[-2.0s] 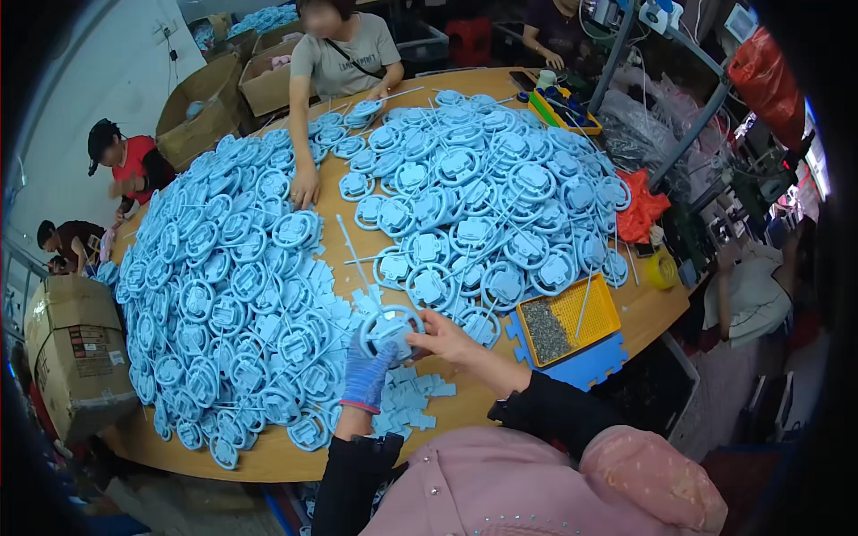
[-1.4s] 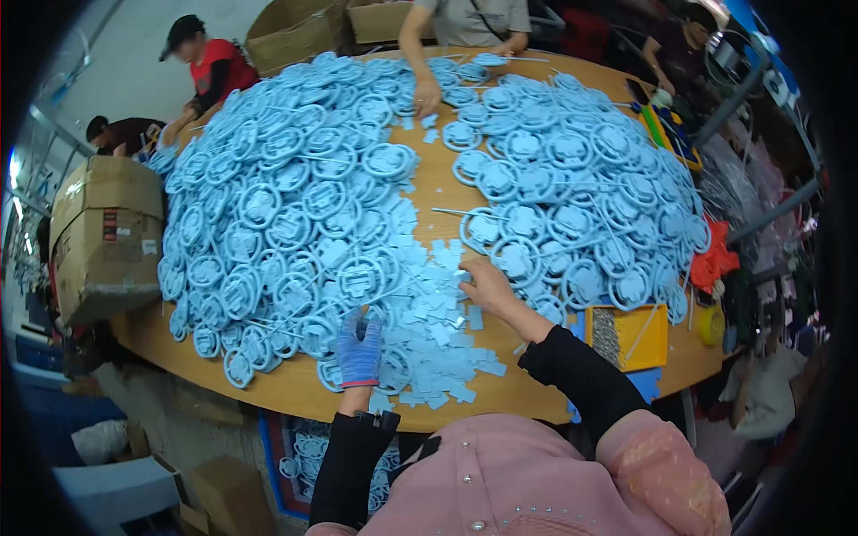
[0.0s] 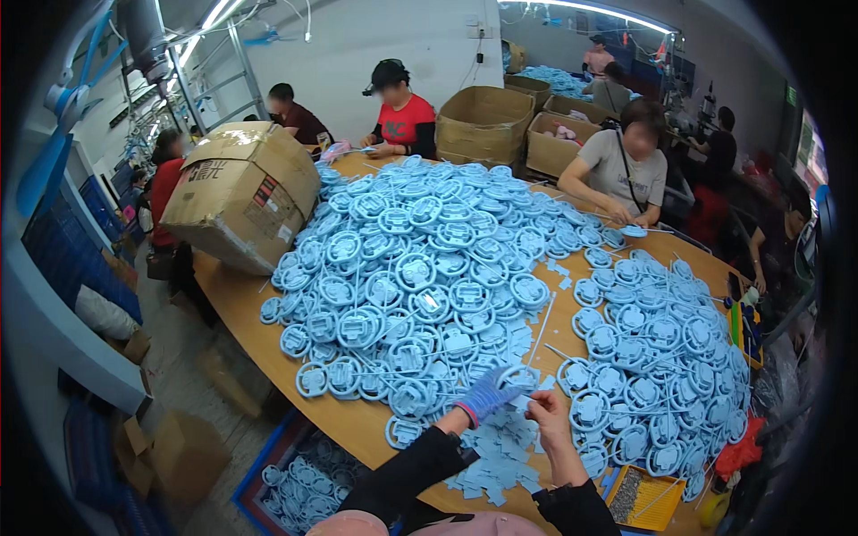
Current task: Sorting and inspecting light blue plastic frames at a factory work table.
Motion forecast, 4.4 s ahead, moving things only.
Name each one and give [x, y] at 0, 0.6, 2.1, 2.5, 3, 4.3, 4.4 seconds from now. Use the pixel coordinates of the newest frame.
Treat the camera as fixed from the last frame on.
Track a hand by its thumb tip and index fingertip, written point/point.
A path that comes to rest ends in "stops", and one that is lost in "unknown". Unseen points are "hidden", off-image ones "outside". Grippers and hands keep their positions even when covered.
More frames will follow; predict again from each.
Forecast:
light blue round plastic frame: [516, 383] [525, 405] hidden hidden hidden hidden hidden
light blue round plastic frame: hidden hidden [406, 397] [427, 394] [508, 407] [519, 415] [521, 416]
left hand: [519, 391]/[510, 364] [523, 418]/[510, 393] [415, 404]/[385, 380] [445, 392]/[414, 369] [529, 429]/[512, 381] [521, 431]/[517, 391] [521, 431]/[517, 391]
right hand: [529, 404]/[531, 397] [538, 408]/[533, 402] [533, 417]/[533, 406] [548, 411]/[547, 407] [530, 431]/[527, 424] [532, 429]/[538, 417] [530, 430]/[537, 416]

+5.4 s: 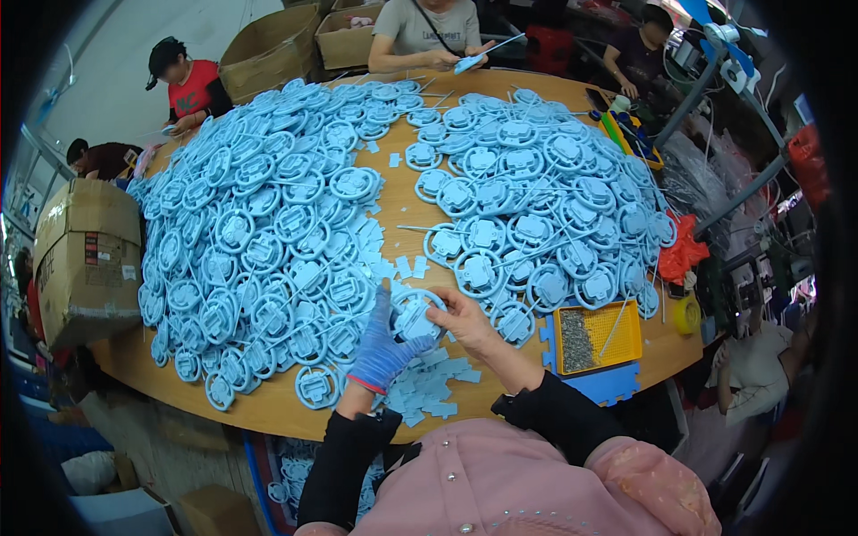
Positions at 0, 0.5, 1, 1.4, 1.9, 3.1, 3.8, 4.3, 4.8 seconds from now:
light blue round plastic frame: [417, 316] [443, 328] [563, 225] hidden hidden hidden hidden hidden hidden
small light blue cover plate: [417, 320] [441, 332] [562, 228] hidden hidden hidden hidden hidden hidden
light blue round plastic frame: [361, 385] [361, 385] [361, 385] [361, 385] [348, 350] [410, 341] [410, 302] [438, 315] [466, 315]
small light blue cover plate: hidden hidden hidden hidden hidden [436, 318] [421, 306] [437, 320] [464, 320]
left hand: [431, 337]/[388, 282] [460, 348]/[431, 293] [437, 352]/[393, 301] [401, 433]/[368, 393] [396, 388]/[352, 356] [415, 334]/[393, 324] [424, 313]/[397, 300] [451, 336]/[419, 298] [475, 338]/[439, 298]
right hand: [428, 312]/[425, 294] [448, 329]/[450, 309] [566, 243]/[565, 239] [467, 376]/[461, 341] [410, 367]/[387, 333] [449, 311]/[446, 307] [430, 311]/[434, 316] [451, 310]/[450, 301] [484, 306]/[488, 302]

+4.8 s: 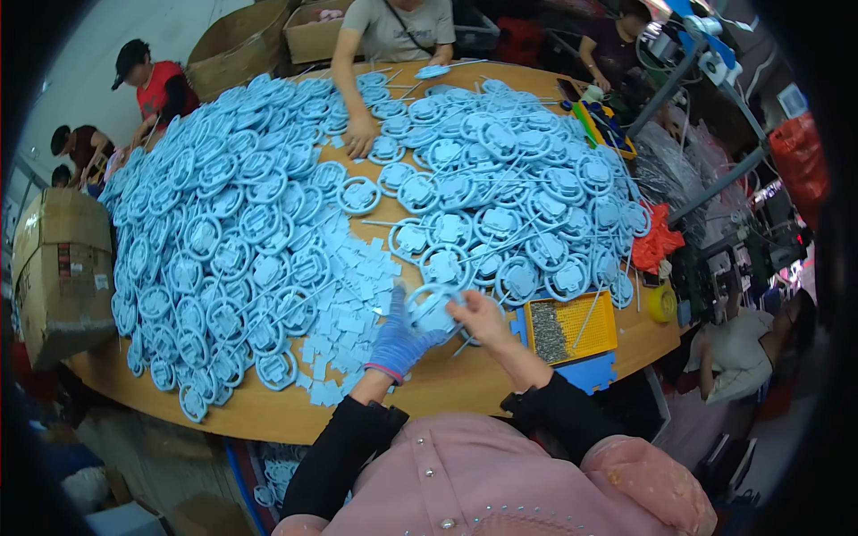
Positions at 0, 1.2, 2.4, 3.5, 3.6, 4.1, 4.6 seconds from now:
light blue round plastic frame: hidden [263, 331] [361, 306] [401, 301] [403, 304] hidden hidden
small light blue cover plate: hidden [386, 290] [379, 307] [403, 305] [404, 307] hidden hidden
left hand: [445, 334]/[408, 293] [274, 323]/[243, 330] [349, 316]/[359, 297] [412, 314]/[390, 292] [414, 319]/[392, 294] [291, 331]/[272, 332] [301, 306]/[273, 312]
right hand: [454, 300]/[458, 296] [394, 307]/[388, 300] [389, 314]/[390, 312] [416, 308]/[416, 296] [419, 311]/[419, 300] [434, 283]/[431, 273] [376, 305]/[381, 287]

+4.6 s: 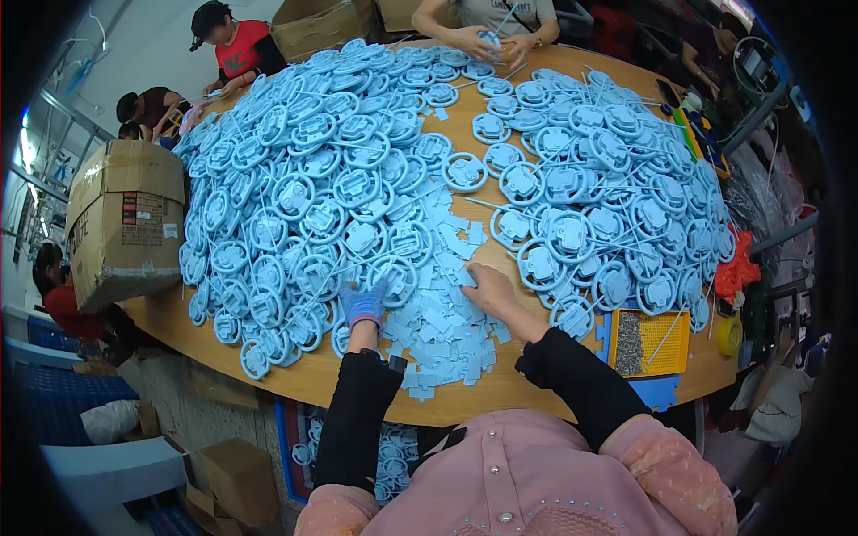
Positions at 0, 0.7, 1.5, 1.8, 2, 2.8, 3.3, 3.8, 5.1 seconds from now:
light blue round plastic frame: [391, 280] [443, 326] [525, 276] hidden hidden hidden hidden hidden hidden
small light blue cover plate: [465, 275] [444, 314] [527, 276] hidden hidden hidden hidden hidden hidden
light blue round plastic frame: hidden [337, 292] [337, 292] [331, 289] [338, 282] [438, 314] [478, 311] [507, 300] hidden
small light blue cover plate: hidden hidden hidden hidden [492, 311] [439, 302] [473, 305] [491, 302] hidden
left hand: [384, 280]/[352, 282] [443, 323]/[437, 304] [432, 310]/[399, 283] [348, 292]/[314, 271] [352, 287]/[319, 259] [424, 315]/[424, 299] [462, 312]/[445, 283] [492, 306]/[471, 280] [416, 256]/[397, 213]
right hand: [464, 288]/[471, 269] [466, 328]/[453, 310] [547, 279]/[547, 272] [540, 284]/[537, 269] [504, 321]/[498, 307] [463, 320]/[451, 304] [489, 304]/[497, 273] [507, 299]/[507, 298] [476, 311]/[476, 285]

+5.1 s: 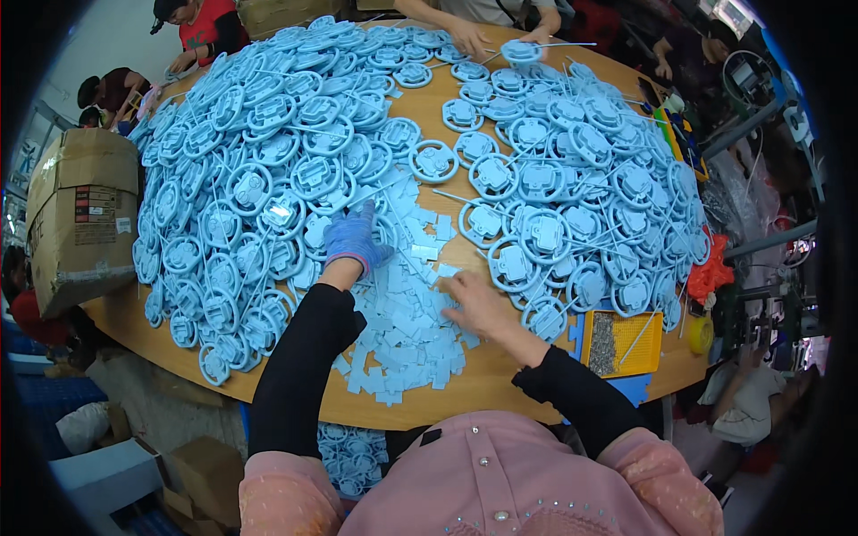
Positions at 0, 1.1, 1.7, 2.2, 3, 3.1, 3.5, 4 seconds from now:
light blue round plastic frame: [359, 233] [363, 283] [410, 275] [442, 296] [464, 291] [469, 290] [629, 191] hidden
small light blue cover plate: [444, 273] [464, 324] [425, 294] [446, 295] [459, 294] [465, 293] hidden hidden
left hand: [387, 252]/[366, 204] [363, 287]/[351, 252] [380, 274]/[396, 259] [421, 297]/[435, 277] [445, 298]/[428, 277] [449, 297]/[434, 277] [349, 257]/[322, 228] [348, 258]/[329, 205]
right hand: [449, 312]/[449, 285] [471, 307]/[469, 309] [443, 292]/[441, 285] [468, 291]/[467, 288] [473, 295]/[470, 289] [484, 290]/[483, 285] [498, 265]/[497, 248] [469, 287]/[465, 279]

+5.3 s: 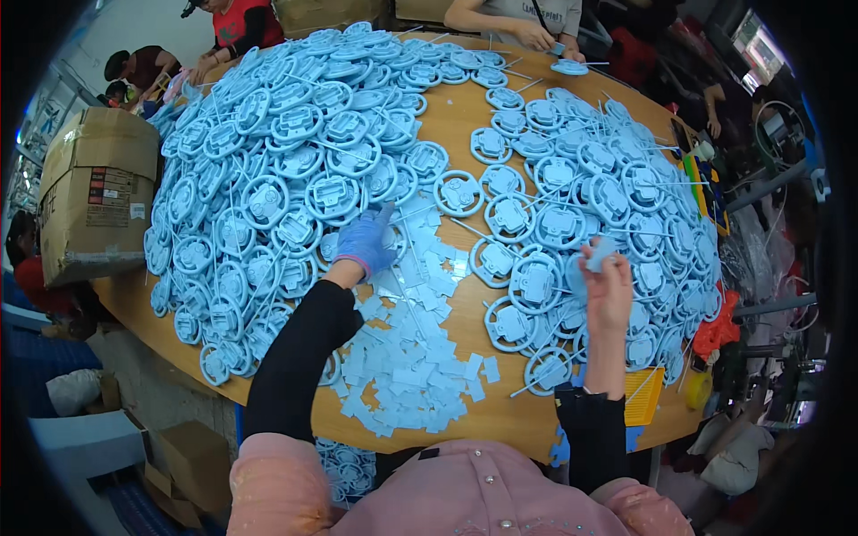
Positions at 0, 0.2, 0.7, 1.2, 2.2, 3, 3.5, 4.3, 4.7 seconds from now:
light blue round plastic frame: [382, 244] [382, 255] [384, 280] [647, 207] hidden hidden hidden hidden hidden
small light blue cover plate: [601, 252] [540, 276] hidden hidden [650, 413] [612, 468] [628, 467] [660, 482] hidden
left hand: [392, 251]/[386, 206] [387, 268]/[388, 218] [391, 288]/[372, 229] [460, 276]/[465, 248] [433, 407]/[457, 385] [437, 412]/[456, 394] [450, 393]/[458, 367] [480, 389]/[473, 354] [465, 388]/[469, 350]
right hand: [612, 260]/[609, 253] [548, 280]/[546, 274] [402, 322]/[406, 317] [632, 249]/[633, 247] [647, 421]/[650, 417] [609, 476]/[613, 471] [627, 476]/[629, 472] [668, 482]/[667, 480] unknown

